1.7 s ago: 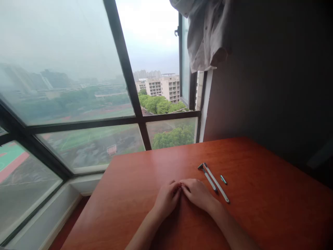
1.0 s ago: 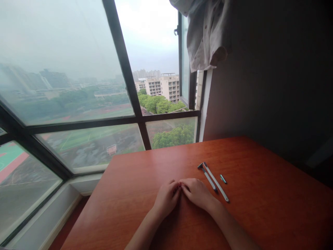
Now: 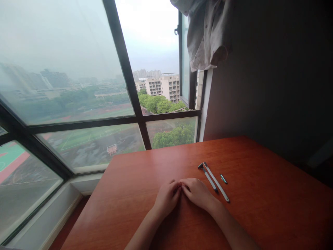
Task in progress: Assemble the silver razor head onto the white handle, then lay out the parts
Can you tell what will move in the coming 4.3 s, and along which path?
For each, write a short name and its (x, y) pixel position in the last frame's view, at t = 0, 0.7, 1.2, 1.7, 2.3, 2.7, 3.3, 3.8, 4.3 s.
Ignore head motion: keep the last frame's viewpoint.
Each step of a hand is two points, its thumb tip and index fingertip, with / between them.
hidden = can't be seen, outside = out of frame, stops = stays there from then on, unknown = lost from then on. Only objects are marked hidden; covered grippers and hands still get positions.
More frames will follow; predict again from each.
silver and black razor handle: (209, 178) (209, 178) (209, 178) (209, 178) (209, 178) (209, 178) (183, 185) (176, 183) (176, 184)
white toothbrush: (216, 183) (216, 183) (216, 183) (216, 183) (216, 183) (216, 183) (188, 188) (180, 189) (180, 189)
teal and black razor cartridge: (224, 178) (224, 178) (224, 178) (224, 178) (222, 178) (220, 178) (201, 180) (185, 183) (184, 183)
teal and black razor cartridge: (200, 166) (200, 166) (200, 166) (200, 166) (200, 166) (200, 166) (177, 171) (172, 171) (171, 171)
left hand: (179, 189)/(183, 190) (179, 189)/(183, 191) (179, 188)/(183, 190) (180, 189)/(183, 191) (180, 188)/(183, 191) (180, 188)/(183, 189) (180, 188)/(184, 180) (179, 188)/(180, 178) (178, 189)/(179, 180)
right hand: (183, 186)/(181, 188) (183, 186)/(180, 188) (183, 186)/(181, 188) (184, 186)/(180, 188) (203, 170)/(198, 170) (219, 178)/(212, 174) (189, 182)/(185, 182) (184, 185)/(179, 181) (187, 186)/(179, 182)

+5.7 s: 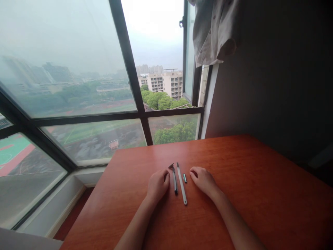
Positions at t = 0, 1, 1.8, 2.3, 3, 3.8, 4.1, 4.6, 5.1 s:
silver and black razor handle: (175, 181) (175, 181) (174, 182) (172, 181) (170, 171) (174, 176) stops
teal and black razor cartridge: (171, 165) (171, 165) (168, 167) (165, 168) (177, 159) (184, 163) (186, 167) (184, 172) (184, 173)
left hand: (168, 175)/(170, 179) (168, 175)/(169, 179) (174, 179)/(176, 176) (175, 181)/(174, 178) (170, 174)/(171, 170) (180, 176)/(177, 177) (180, 177)/(182, 177) (176, 171)/(180, 185) (177, 171)/(175, 188)
right hand: (192, 173)/(190, 175) (191, 173)/(190, 175) (191, 173)/(190, 175) (191, 174)/(190, 175) (192, 174)/(189, 175) (189, 171)/(186, 161) (188, 172)/(185, 163) (186, 178)/(182, 167) (185, 179)/(181, 168)

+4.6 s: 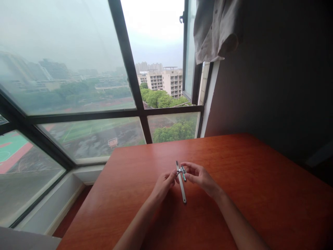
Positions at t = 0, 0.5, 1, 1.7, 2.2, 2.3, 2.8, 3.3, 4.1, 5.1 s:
silver and black razor handle: (174, 175) (175, 175) (175, 175) (171, 172) (172, 172) (173, 172) (172, 170) (170, 168) (170, 168) (169, 172)
white toothbrush: (181, 183) (181, 183) (181, 183) (181, 183) (181, 183) (181, 183) (181, 183) (179, 182) (179, 181) (184, 166)
teal and black razor cartridge: (183, 170) (183, 171) (183, 172) (202, 166) (218, 172) stops
left hand: (176, 169)/(179, 184) (176, 169)/(174, 186) (176, 170)/(172, 186) (171, 166)/(168, 183) (174, 169)/(170, 184) (174, 168)/(170, 184) (173, 168)/(174, 177) (173, 169)/(174, 173) (172, 168)/(174, 172) (172, 168)/(173, 170)
right hand: (185, 176)/(181, 165) (185, 178)/(180, 167) (185, 178)/(180, 167) (202, 170)/(199, 162) (221, 177)/(216, 169) (221, 175)/(216, 169) (191, 172)/(189, 173) (178, 186)/(178, 180) (183, 188)/(182, 187) (187, 170)/(184, 170)

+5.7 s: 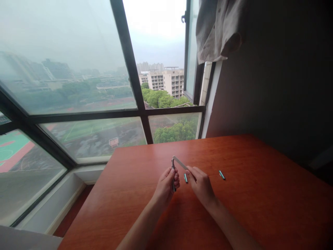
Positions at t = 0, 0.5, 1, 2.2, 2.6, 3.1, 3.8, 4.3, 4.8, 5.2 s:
silver and black razor handle: (173, 174) (173, 175) (173, 175) (172, 175) (172, 174) (172, 174) (172, 174) (170, 168) stops

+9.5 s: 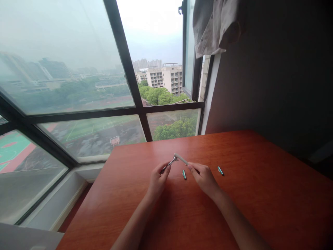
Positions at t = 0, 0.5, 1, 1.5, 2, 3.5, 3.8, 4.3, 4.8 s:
right hand: (189, 166)/(185, 169) (189, 166)/(186, 173) (189, 166)/(186, 173) (188, 167)/(185, 173) (191, 165)/(188, 169) (191, 168)/(187, 169) (191, 169)/(187, 170) (192, 166)/(191, 175) (189, 167)/(185, 174)

